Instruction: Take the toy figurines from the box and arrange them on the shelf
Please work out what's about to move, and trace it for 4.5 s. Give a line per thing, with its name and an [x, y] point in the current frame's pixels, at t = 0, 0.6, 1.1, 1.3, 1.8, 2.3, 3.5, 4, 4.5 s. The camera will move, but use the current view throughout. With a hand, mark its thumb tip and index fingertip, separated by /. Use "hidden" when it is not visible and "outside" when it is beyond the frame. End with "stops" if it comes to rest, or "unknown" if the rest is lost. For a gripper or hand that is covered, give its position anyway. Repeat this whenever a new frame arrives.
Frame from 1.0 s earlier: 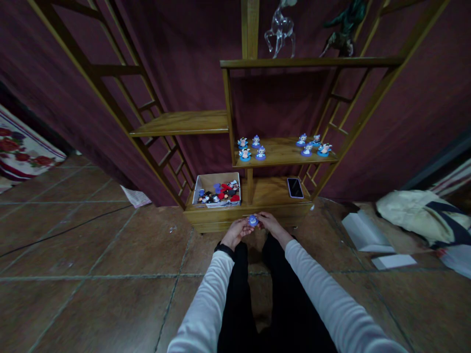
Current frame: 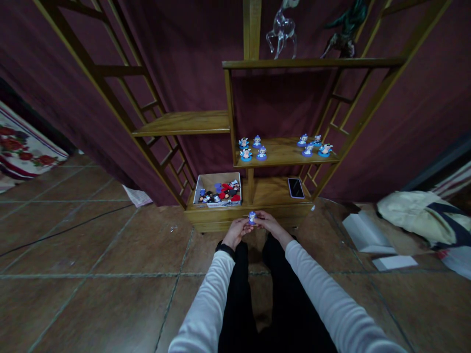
left hand: [251, 219]/[252, 221] [255, 221]/[254, 219] [255, 220]/[255, 218] [258, 224]/[256, 218] [252, 227]/[252, 216] [249, 225]/[251, 214] [257, 218]/[257, 212] [257, 214]/[256, 214] [253, 213]/[253, 212]

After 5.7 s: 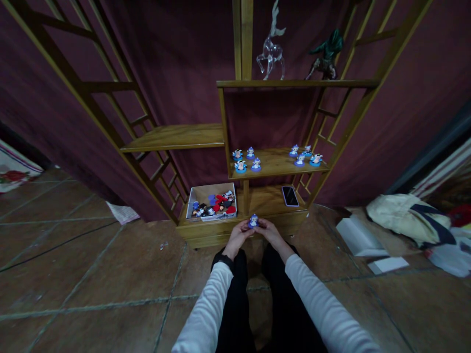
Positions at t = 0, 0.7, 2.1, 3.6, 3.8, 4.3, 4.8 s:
purple and white duck figurine: [253, 221] [253, 223] [258, 228] [260, 229] [255, 229] stops

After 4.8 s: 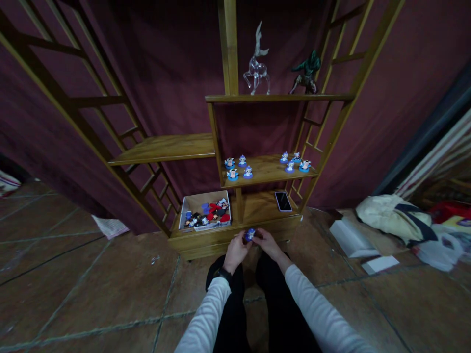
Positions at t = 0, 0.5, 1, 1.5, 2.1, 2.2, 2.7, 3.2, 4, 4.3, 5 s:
purple and white duck figurine: [249, 235] [249, 233] [252, 234] [262, 206] [261, 161] [259, 161] stops
right hand: [252, 239]/[252, 235] [251, 236]/[251, 233] [253, 235]/[253, 232] [262, 207]/[262, 203] [260, 162]/[261, 160] [258, 161]/[259, 160] [254, 164]/[254, 160] stops

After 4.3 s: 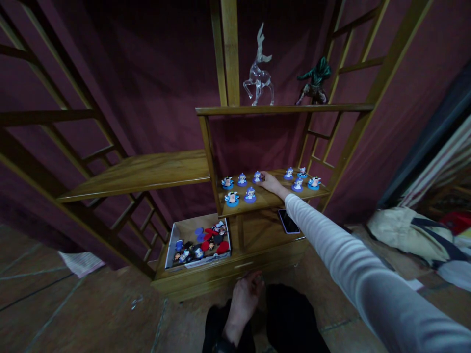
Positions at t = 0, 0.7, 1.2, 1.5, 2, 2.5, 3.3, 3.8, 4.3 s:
purple and white duck figurine: [179, 246] [179, 246] [179, 246] [179, 246] [179, 246] [179, 246] [195, 228] [196, 232] [188, 229]
left hand: [260, 283]/[262, 273] [260, 284]/[262, 273] [259, 283]/[261, 273] [255, 284]/[258, 275] [209, 253]/[208, 249] [155, 255]/[149, 255] [148, 253]/[142, 252] [154, 248]/[149, 246] [160, 245]/[157, 242]
right hand: [257, 184]/[257, 175] [256, 184]/[257, 175] [260, 183]/[262, 173] [275, 213]/[272, 203] [241, 255]/[234, 254] [199, 239]/[193, 239] [195, 223]/[191, 228] [196, 233]/[195, 235] [189, 233]/[187, 229]

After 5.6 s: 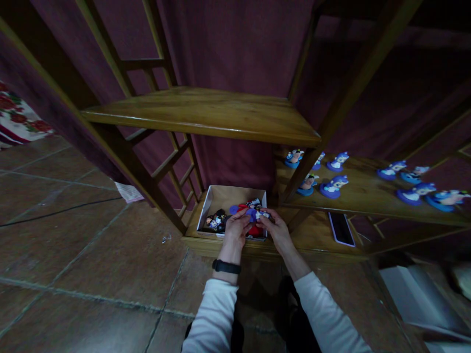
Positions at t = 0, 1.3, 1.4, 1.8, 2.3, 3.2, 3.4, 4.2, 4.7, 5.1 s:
left hand: [252, 216]/[249, 210] [253, 213]/[252, 214] [253, 213]/[252, 215] [253, 213]/[252, 216] [250, 215]/[248, 220] [251, 216]/[250, 218] [248, 215]/[246, 217] [253, 218]/[250, 215] [253, 217]/[250, 211] [254, 218]/[252, 212]
right hand: [262, 217]/[261, 211] [261, 219]/[257, 210] [261, 219]/[257, 210] [260, 221]/[254, 212] [259, 223]/[252, 214] [259, 222]/[254, 208] [259, 219]/[259, 206] [258, 219]/[256, 213] [262, 220]/[262, 206] [264, 216]/[260, 212]

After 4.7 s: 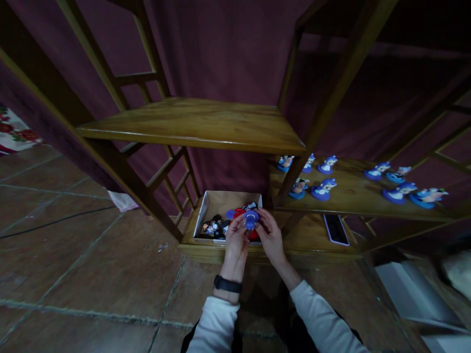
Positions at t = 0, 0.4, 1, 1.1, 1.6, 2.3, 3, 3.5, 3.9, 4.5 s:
purple and white duck figurine: [251, 220] [253, 222] [256, 225] [257, 223] [253, 225] [254, 221] [252, 221] [254, 222] [253, 228] [253, 230]
left hand: [249, 222]/[246, 215] [250, 222]/[248, 216] [254, 222]/[253, 218] [254, 222]/[254, 220] [251, 224]/[248, 222] [254, 225]/[249, 221] [251, 224]/[247, 220] [253, 226]/[250, 218] [249, 224]/[249, 221] [253, 225]/[253, 222]
right hand: [258, 224]/[258, 210] [260, 220]/[256, 216] [262, 220]/[259, 219] [262, 221]/[259, 220] [257, 225]/[255, 223] [255, 225]/[256, 224] [258, 224]/[257, 218] [262, 220]/[260, 216] [257, 223]/[254, 220] [258, 227]/[254, 225]

